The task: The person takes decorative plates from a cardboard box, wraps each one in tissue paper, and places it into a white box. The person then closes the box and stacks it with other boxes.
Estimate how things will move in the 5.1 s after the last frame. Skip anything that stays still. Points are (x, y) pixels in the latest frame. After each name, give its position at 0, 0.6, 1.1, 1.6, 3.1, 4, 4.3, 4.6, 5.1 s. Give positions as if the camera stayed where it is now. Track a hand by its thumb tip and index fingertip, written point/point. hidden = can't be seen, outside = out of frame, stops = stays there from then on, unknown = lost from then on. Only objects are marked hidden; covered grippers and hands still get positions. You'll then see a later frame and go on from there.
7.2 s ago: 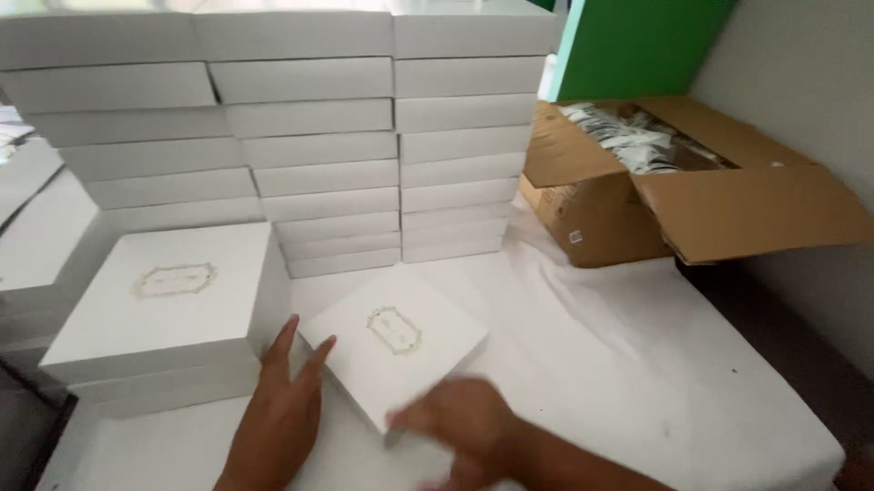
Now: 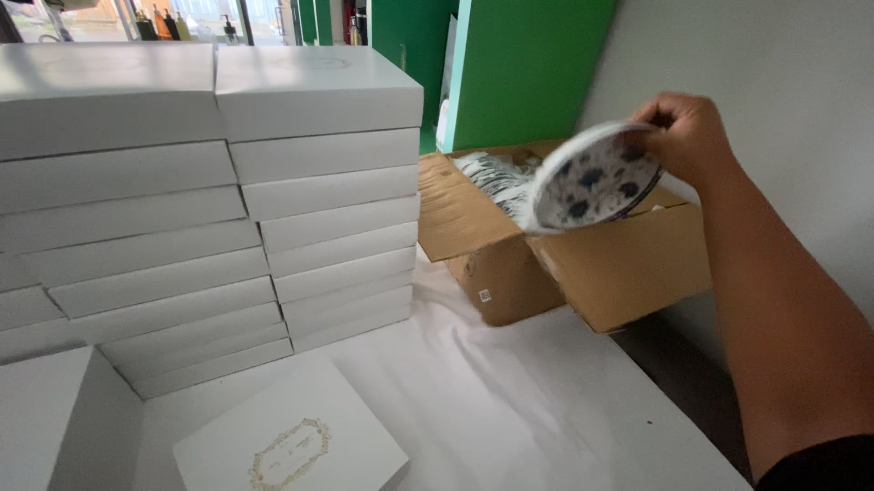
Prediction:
blue floral plate: (598, 180) (596, 82) (514, 235) outside outside (410, 374) stops
translucent tissue paper sheet: hidden hidden hidden hidden outside outside outside (393, 481) outside
right hand: (622, 138)/(631, 132) (651, 44)/(690, 63) (573, 200)/(578, 166) (474, 449)/(466, 426) (503, 442)/(534, 449) (456, 374)/(494, 394) (446, 436)/(441, 436) (499, 390)/(473, 388) outside

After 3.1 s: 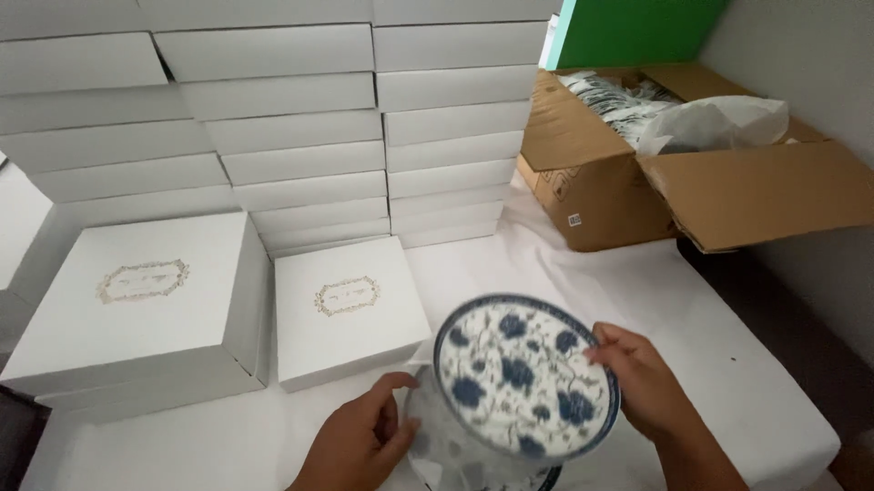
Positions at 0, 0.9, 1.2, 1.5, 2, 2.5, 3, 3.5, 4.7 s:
blue floral plate: (524, 375) (506, 275) (506, 275) (506, 275) (506, 275) (506, 275) (506, 275) (506, 275) (534, 259)
translucent tissue paper sheet: (451, 436) (478, 418) (479, 417) (497, 352) (482, 398) (485, 414) (485, 414) (477, 422) (490, 423)
left hand: (412, 426)/(417, 394) (401, 418)/(427, 398) (413, 406)/(415, 356) (413, 342)/(407, 290) (414, 461)/(421, 456) (383, 486)/outside (426, 439)/(410, 422) outside/(437, 383) outside/(440, 370)
right hand: (584, 350)/(616, 359) (544, 286)/(579, 308) (535, 334)/(528, 334) (605, 291)/(578, 287) (569, 443)/(552, 433) (590, 456)/(579, 445) (609, 412)/(579, 401) (477, 450)/(500, 351) (603, 292)/(581, 279)

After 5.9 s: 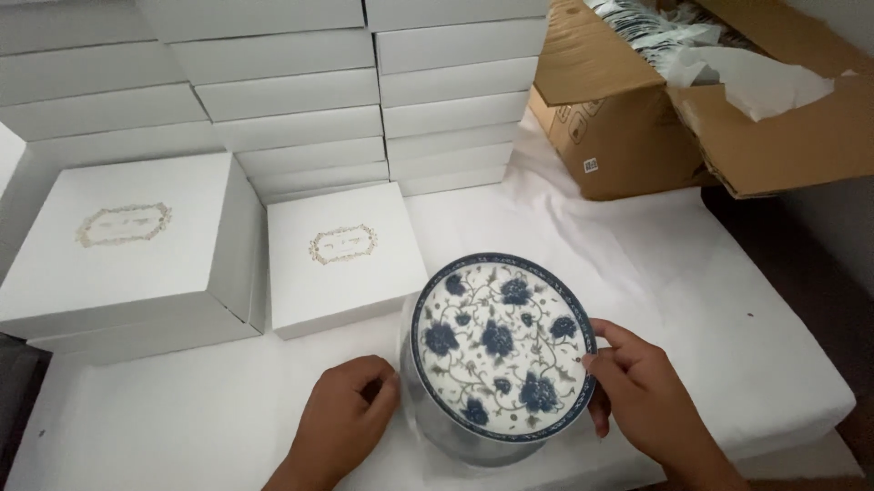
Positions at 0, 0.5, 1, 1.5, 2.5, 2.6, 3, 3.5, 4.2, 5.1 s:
white gift box with gold emblem: (344, 255) (344, 255) (344, 255) (344, 255) (344, 255) (344, 255) (344, 255) (344, 255) (344, 255) (316, 443)
blue floral plate: (503, 345) (522, 341) (573, 310) (599, 300) (488, 371) (486, 370) (482, 374) (507, 365) (543, 360) (543, 360)
translucent tissue paper sheet: (451, 431) (442, 406) (475, 381) (479, 380) hidden hidden hidden hidden hidden hidden
left hand: (390, 381)/(389, 403) (404, 380)/(375, 409) (416, 377)/(376, 409) (407, 369)/(380, 402) (391, 370)/(378, 399) (392, 373)/(383, 397) (390, 368)/(383, 396) (439, 368)/(410, 391) (326, 368)/(262, 317) outside/(196, 479)
right hand: (590, 355)/(563, 332) (609, 351)/(582, 330) (655, 342)/(635, 317) (689, 336)/(666, 309) (567, 372)/(563, 338) (561, 374)/(545, 351) (545, 367)/(556, 312) (557, 340)/(550, 342) (437, 295)/(441, 234) (388, 488)/(430, 400)

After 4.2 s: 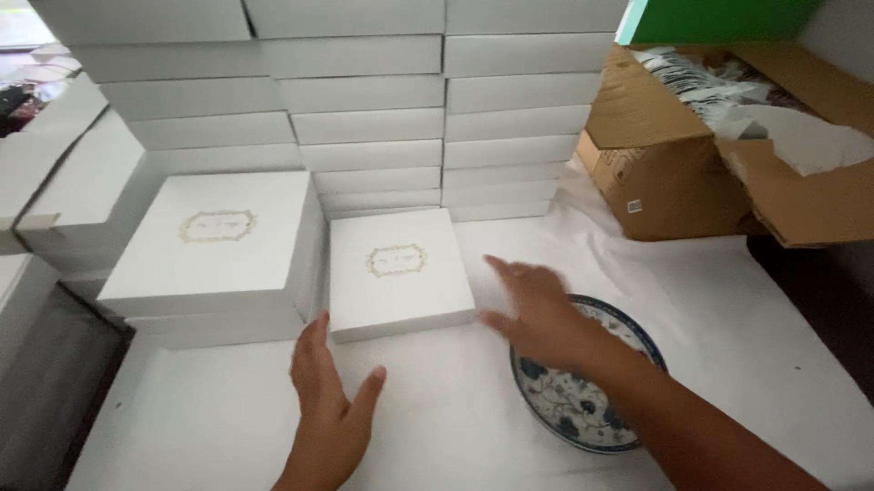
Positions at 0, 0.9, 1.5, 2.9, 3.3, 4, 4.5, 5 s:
white gift box with gold emblem: (399, 270) (378, 435) (347, 435) (379, 474) (358, 456) (372, 463) (379, 429) (384, 363)
left hand: (376, 373)/(324, 320) outside/(285, 452) outside/(250, 407) outside/(314, 490) outside/(272, 450) outside/(250, 478) outside/(330, 465) outside/(454, 417)
right hand: (481, 315)/(487, 258) (435, 490)/(479, 411) (407, 481)/(427, 429) (380, 455)/(392, 442) outside/(457, 418) (534, 419)/(518, 369) (637, 352)/(628, 335) (657, 383)/(642, 373)

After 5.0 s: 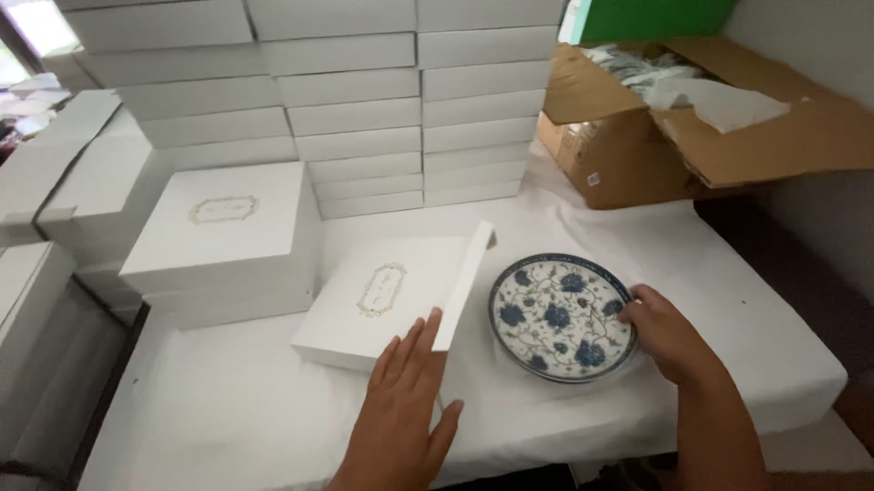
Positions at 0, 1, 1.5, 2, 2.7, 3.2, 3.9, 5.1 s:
white gift box with gold emblem: (389, 300) (434, 302) (474, 318) (470, 320) (474, 354) (454, 303) (436, 299) (445, 324)
blue floral plate: (563, 316) (565, 315) hidden hidden hidden (429, 280) (423, 280) hidden
left hand: (458, 401)/(452, 333) (514, 427)/(508, 377) (441, 352)/(390, 287) (414, 311)/(415, 288) (402, 334)/(430, 317) (266, 306)/(302, 256) (363, 353)/(347, 299) (346, 322)/(382, 319)
right hand: (624, 312)/(612, 308) (589, 318)/(595, 312) (551, 330)/(546, 297) (555, 318)/(541, 313) (519, 244)/(507, 227) (470, 342)/(499, 285) (503, 331)/(504, 293) (549, 312)/(507, 297)

